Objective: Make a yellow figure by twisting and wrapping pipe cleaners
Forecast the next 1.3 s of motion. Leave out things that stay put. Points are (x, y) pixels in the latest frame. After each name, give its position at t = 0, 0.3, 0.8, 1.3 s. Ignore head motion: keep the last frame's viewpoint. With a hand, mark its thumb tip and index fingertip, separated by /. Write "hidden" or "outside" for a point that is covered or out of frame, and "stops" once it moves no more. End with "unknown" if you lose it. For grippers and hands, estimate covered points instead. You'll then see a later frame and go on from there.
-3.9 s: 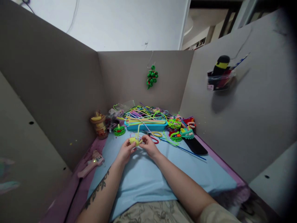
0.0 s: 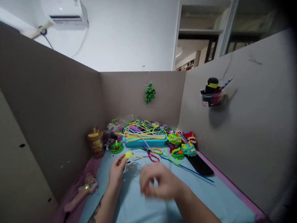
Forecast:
yellow pipe cleaner figure: (129, 155) (128, 156) (138, 162) (139, 161)
left hand: (128, 158)/(126, 155) (128, 158)/(125, 155) (138, 164)/(135, 161) (139, 166)/(136, 162)

